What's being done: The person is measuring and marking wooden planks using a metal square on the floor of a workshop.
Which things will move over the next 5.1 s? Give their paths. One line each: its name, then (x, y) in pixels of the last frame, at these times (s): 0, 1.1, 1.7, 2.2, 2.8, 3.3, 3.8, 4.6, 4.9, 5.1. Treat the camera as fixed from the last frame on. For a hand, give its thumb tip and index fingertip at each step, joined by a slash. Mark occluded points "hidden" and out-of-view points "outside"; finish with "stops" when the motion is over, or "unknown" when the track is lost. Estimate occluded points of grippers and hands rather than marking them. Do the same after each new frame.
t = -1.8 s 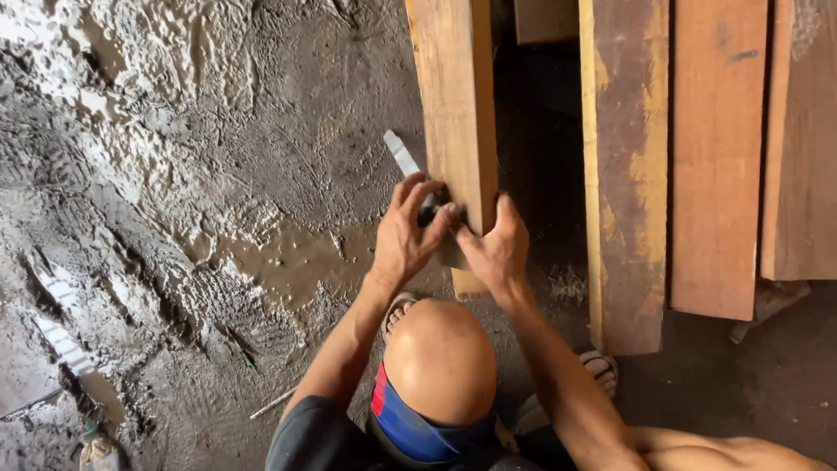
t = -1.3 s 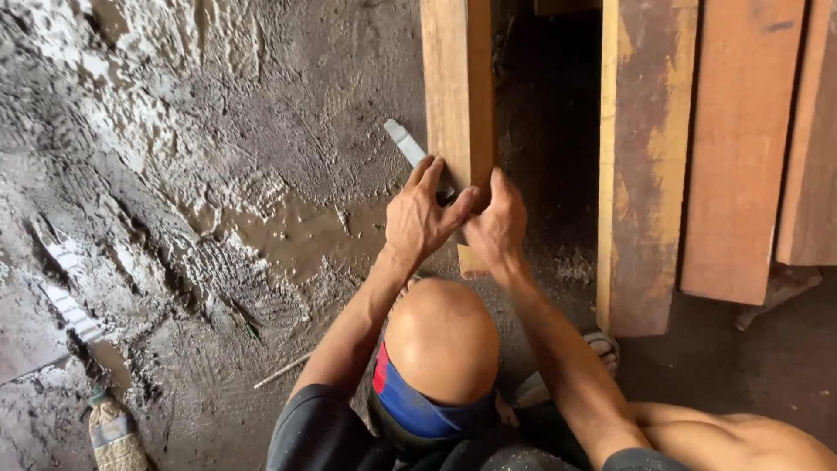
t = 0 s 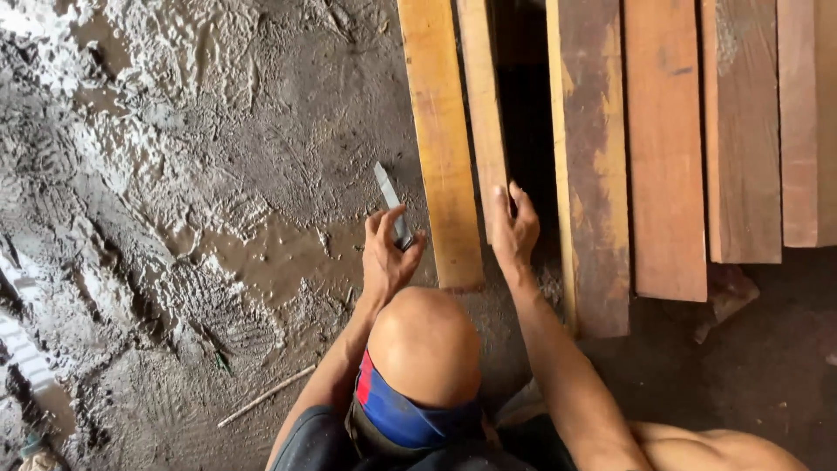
metal try square: (394, 209) (381, 221) (318, 222) (294, 219) (309, 192) (314, 184) (210, 159) (320, 213) stops
grey-brown plank with pale edge: (484, 111) (481, 132) (419, 130) (385, 159) (399, 184) (401, 173) (393, 133) (430, 123) (459, 119) (475, 112)
left hand: (423, 241)/(404, 211) (410, 248)/(388, 220) (354, 243)/(331, 223) (274, 243)/(259, 231) (272, 195)/(259, 177) (270, 183)/(259, 166) (232, 191)/(165, 189) (353, 218)/(342, 206) (362, 218)/(349, 207) (366, 219)/(351, 207)
right hand: (492, 192)/(514, 184) (508, 183)/(500, 189) (454, 212)/(465, 207) (388, 218)/(414, 197) (403, 215)/(431, 178) (406, 212)/(434, 179) (393, 215)/(426, 179) (415, 236)/(449, 175) (446, 239)/(480, 176) (466, 236)/(498, 177)

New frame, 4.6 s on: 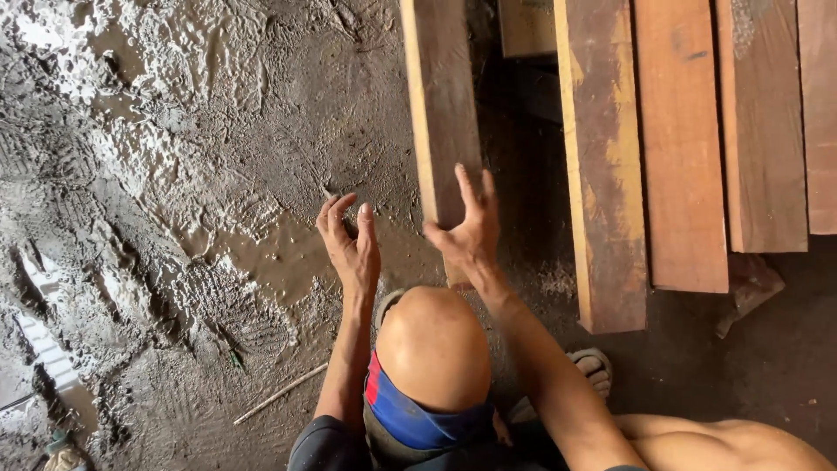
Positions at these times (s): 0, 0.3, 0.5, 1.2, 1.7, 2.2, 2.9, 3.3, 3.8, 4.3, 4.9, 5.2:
metal try square: (335, 204) (335, 203) (337, 199) (323, 192) (365, 194) (353, 204) (349, 193) (329, 193) (353, 197) (351, 211) stops
grey-brown plank with pale edge: (442, 111) (471, 108) (488, 100) (486, 98) (503, 155) (476, 124) stops
yellow plank: (456, 272) (456, 272) (456, 272) (456, 272) (456, 272) (456, 272) (456, 272) (456, 272) (456, 272) (427, 137) (419, 132) (430, 139)
left hand: (367, 209)/(355, 197) (375, 209)/(363, 199) (380, 210)/(365, 198) (372, 206)/(355, 193) (332, 214)/(325, 204) (317, 224)/(314, 223) (322, 219)/(321, 224) (297, 227)/(294, 230) (322, 217)/(320, 221) (450, 234)/(439, 232) (445, 237)/(432, 249) (458, 249)/(431, 253)
right hand: (429, 227)/(462, 164) (460, 230)/(494, 166) (480, 227)/(512, 166) (487, 200)/(514, 156) (480, 192)/(544, 154) (473, 201)/(487, 180) (465, 250)/(491, 244) (454, 242)/(469, 243) (461, 226)/(476, 221) (486, 214)/(489, 222) (437, 229)/(444, 241) (460, 229)/(450, 248)

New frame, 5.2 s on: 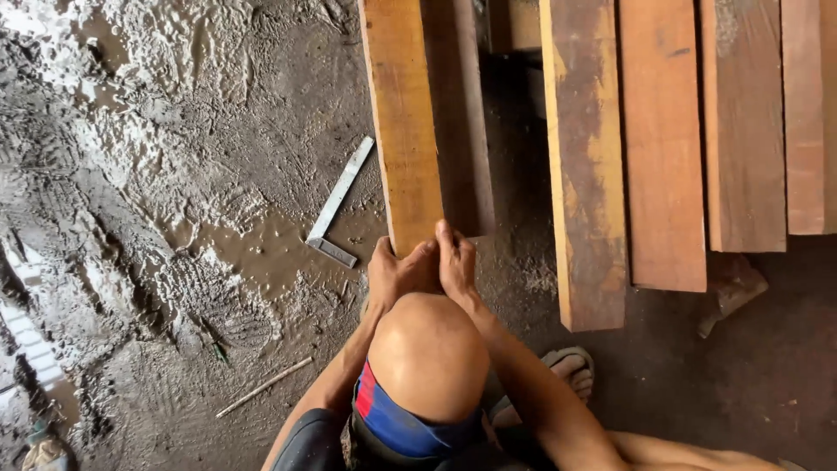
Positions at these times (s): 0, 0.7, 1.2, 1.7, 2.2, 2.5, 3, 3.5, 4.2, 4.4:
yellow plank: (404, 131) (399, 125) (401, 147) (400, 153) (393, 139) (389, 138) (385, 160) (403, 151) (411, 201) (411, 201)
left hand: (433, 243)/(408, 247) (414, 257)/(398, 233) (413, 243)/(399, 217) (429, 216)/(412, 221) (420, 225)/(387, 222) (417, 222)/(406, 232) (419, 237)/(394, 234) (355, 235)/(331, 220) (328, 236)/(313, 237) (329, 239)/(313, 234)
right hand: (438, 223)/(429, 243) (394, 226)/(390, 244) (385, 267)/(403, 264) (412, 284)/(436, 273) (409, 290)/(431, 280) (412, 295)/(438, 283) (394, 296)/(406, 298) (439, 296)/(438, 298) (427, 275)/(454, 278) (447, 234)/(448, 224)

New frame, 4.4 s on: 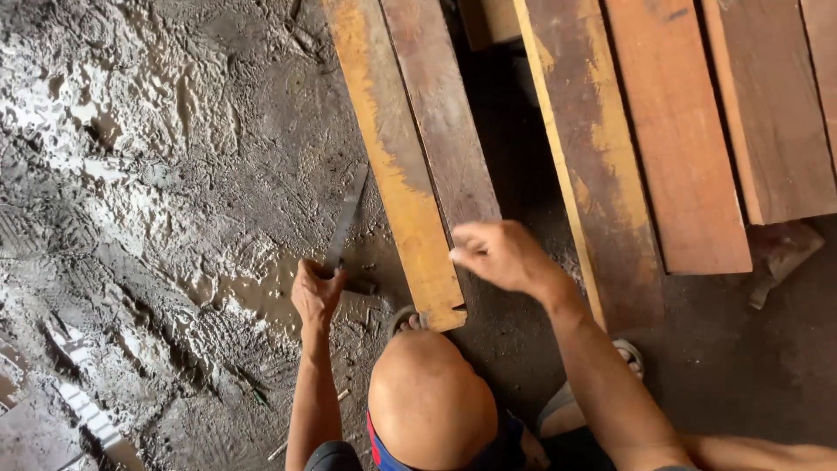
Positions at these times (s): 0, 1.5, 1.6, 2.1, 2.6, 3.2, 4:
metal try square: (343, 233) (366, 283) (366, 283) (371, 282) (345, 235) (365, 245) (345, 238)
left hand: (340, 273)/(323, 272) (336, 287)/(322, 280) (337, 287)/(323, 280) (340, 287)/(325, 281) (305, 268)/(301, 268) (328, 253)/(317, 249) (314, 240)/(303, 234)
right hand: (453, 260)/(452, 247) (448, 268)/(450, 260) (449, 268)/(451, 260) (450, 267)/(451, 259) (495, 258)/(481, 265) (480, 242)/(485, 230) (428, 243)/(433, 208)

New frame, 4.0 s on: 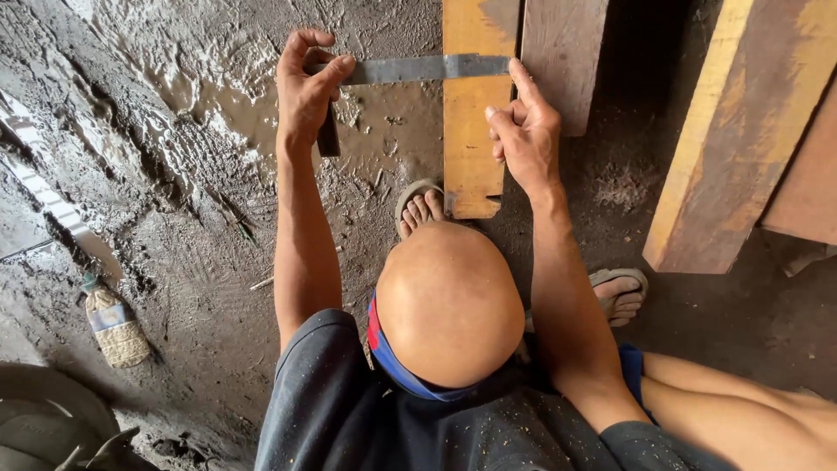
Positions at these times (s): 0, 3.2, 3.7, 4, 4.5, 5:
metal try square: (392, 71) (576, 4) stops
orange plank: (808, 183) (808, 183) outside outside outside outside
left hand: (345, 62)/(329, 48) (726, 130)/(679, 125) (748, 166)/(687, 158) (747, 163)/(690, 161) (732, 164)/(686, 149) (737, 163)/(686, 156)
right hand: (494, 111)/(516, 61) outside outside (831, 206)/outside (802, 214)/outside outside

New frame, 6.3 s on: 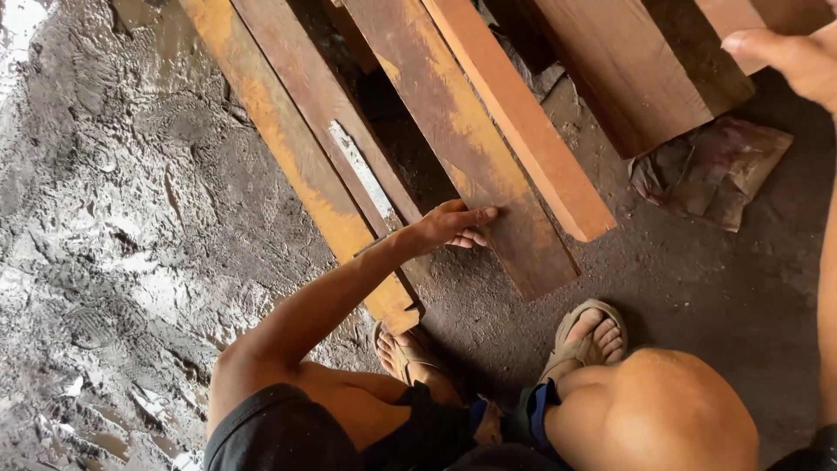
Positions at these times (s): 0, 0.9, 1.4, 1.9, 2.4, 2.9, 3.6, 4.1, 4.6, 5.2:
wide brown wood-grain plank: (625, 72) (613, 61) (586, 92) (616, 147) (627, 142) (620, 143) hidden hidden (694, 212) (636, 121)
left hand: (491, 213)/(499, 219) (494, 216)/(503, 222) (497, 217)/(504, 226) (491, 219)/(503, 230) (494, 219)/(501, 229) (494, 218)/(507, 218) (512, 214)/(504, 235) (647, 270)/(668, 254) (675, 223)/(715, 203) (553, 269)/(574, 244)

